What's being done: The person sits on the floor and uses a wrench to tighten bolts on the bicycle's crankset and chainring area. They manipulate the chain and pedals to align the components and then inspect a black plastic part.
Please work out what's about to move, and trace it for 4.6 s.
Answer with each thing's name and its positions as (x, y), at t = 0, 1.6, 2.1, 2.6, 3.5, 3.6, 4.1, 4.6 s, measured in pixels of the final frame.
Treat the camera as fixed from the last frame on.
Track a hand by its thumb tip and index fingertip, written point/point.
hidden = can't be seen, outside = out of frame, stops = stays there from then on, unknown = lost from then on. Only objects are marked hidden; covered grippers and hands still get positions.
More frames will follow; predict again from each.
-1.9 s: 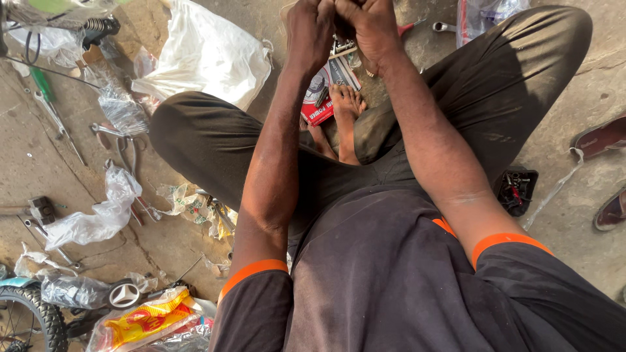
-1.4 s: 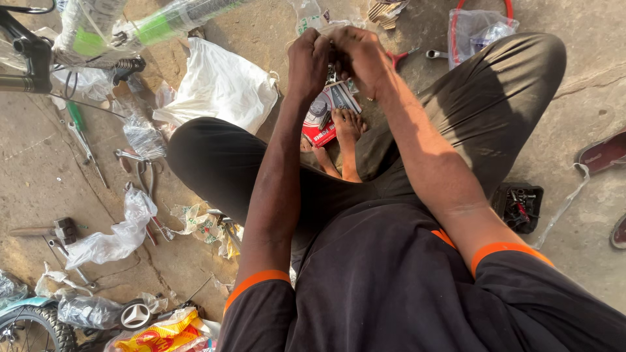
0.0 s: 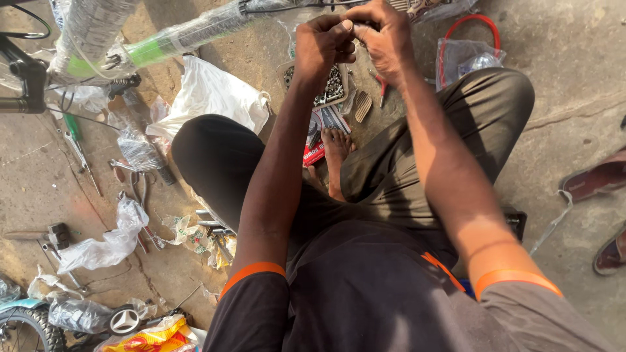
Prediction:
right hand: (349, 26)/(349, 16) outside/(368, 8) outside/(367, 9) (375, 1)/(367, 13) (376, 9)/(364, 10) (377, 7)/(366, 10) outside outside

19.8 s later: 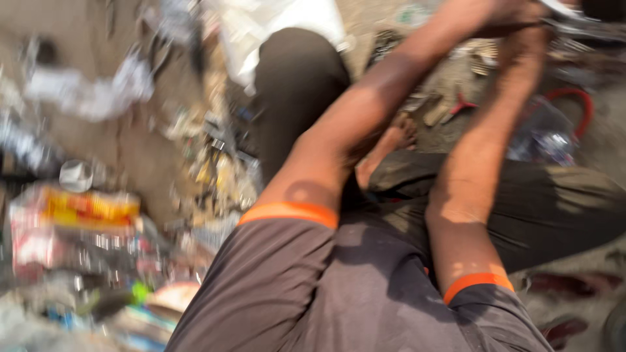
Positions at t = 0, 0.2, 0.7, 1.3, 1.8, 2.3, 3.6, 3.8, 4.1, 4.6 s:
silver combination wrench: hidden hidden (183, 19) (183, 19) (176, 35) (171, 46) outside (498, 35) (546, 69) (546, 54)

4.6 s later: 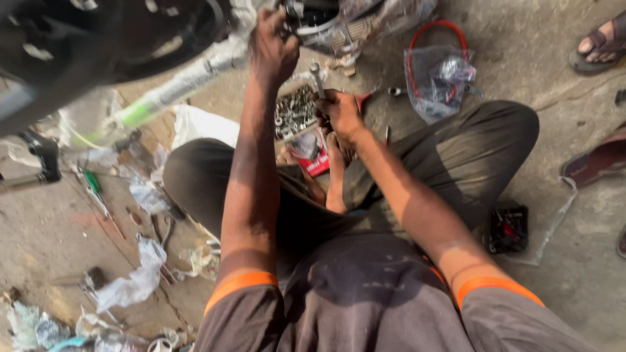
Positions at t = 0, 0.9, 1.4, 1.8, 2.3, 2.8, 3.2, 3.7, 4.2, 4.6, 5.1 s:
silver combination wrench: (319, 86) hidden hidden (338, 43) (322, 50) (309, 56) hidden hidden hidden hidden (327, 51)
left hand: (288, 37)/(285, 17) (299, 45)/(295, 19) (298, 40)/(293, 26) (300, 42)/(296, 22) (299, 42)/(296, 19) (298, 41)/(296, 33) (301, 45)/(301, 39) (302, 39)/(299, 37) (305, 42)/(304, 39) (301, 39)/(301, 35) (300, 41)/(299, 37)
right hand: (320, 101)/(316, 101) (336, 58)/(331, 65) (310, 59)/(303, 57) (338, 43)/(336, 44) (305, 60)/(302, 54) (313, 62)/(309, 57) (334, 50)/(331, 58) (311, 54)/(306, 62) (312, 58)/(302, 59) (344, 53)/(340, 56) (327, 58)/(319, 56)

